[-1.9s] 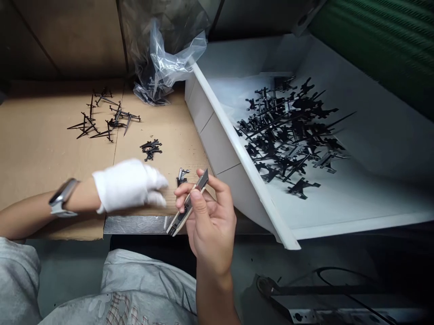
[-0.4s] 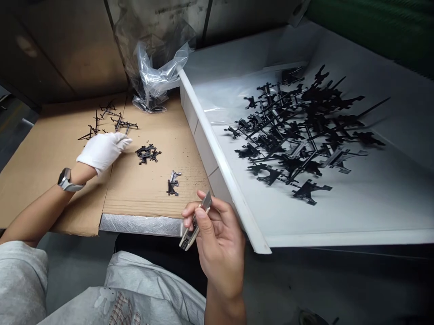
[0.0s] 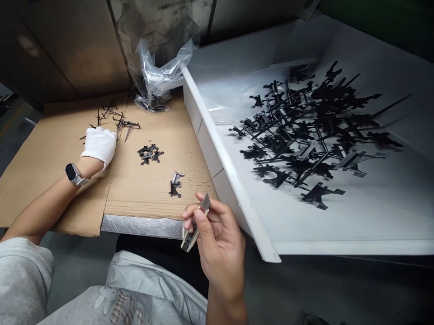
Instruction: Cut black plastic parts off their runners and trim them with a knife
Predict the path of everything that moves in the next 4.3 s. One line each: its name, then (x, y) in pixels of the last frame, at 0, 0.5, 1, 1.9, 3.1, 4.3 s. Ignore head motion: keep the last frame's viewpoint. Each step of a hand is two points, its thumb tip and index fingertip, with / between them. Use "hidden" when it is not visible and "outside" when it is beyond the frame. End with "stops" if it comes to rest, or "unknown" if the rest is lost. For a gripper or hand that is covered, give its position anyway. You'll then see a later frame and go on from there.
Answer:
utility knife: (195, 223) (197, 220) (188, 221) (168, 214) (164, 217) (166, 219)
black plastic bracket: hidden hidden hidden (158, 192) (161, 209) (159, 210)
left hand: (118, 142)/(113, 143) (121, 149)/(116, 156) (118, 141)/(112, 141) (173, 190)/(147, 193) (171, 212)/(151, 217) (168, 204)/(152, 226)
right hand: (193, 205)/(192, 195) (194, 205)/(194, 195) (183, 203)/(180, 197) (163, 216)/(160, 195) (162, 225)/(160, 193) (163, 227)/(157, 192)

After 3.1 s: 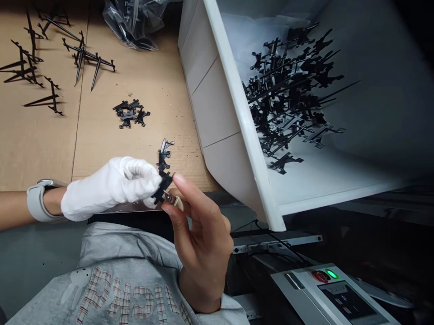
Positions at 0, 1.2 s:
left hand: (177, 192)/(144, 197) (188, 187)/(149, 209)

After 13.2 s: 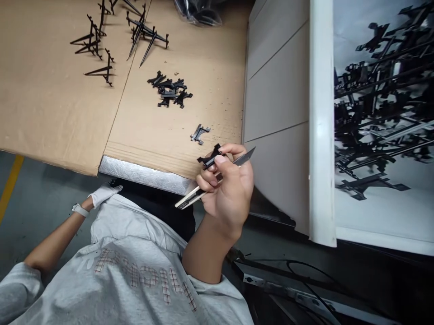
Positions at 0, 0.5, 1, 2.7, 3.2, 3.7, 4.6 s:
left hand: (127, 182)/(124, 180) (122, 187)/(119, 189) (126, 179)/(123, 177) stops

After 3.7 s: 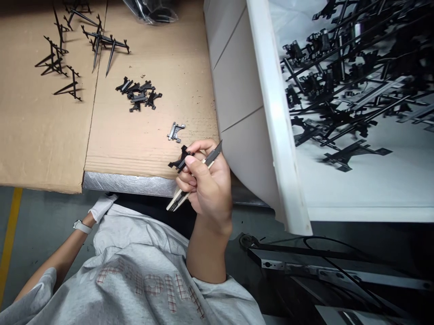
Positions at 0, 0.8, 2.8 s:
utility knife: (195, 177) (195, 177) (190, 166)
black plastic bracket: (180, 160) (179, 160) (110, 107)
black plastic bracket: (176, 133) (176, 133) (173, 153)
right hand: (175, 151)/(191, 154) (176, 152)/(191, 154) (152, 159)/(157, 139)

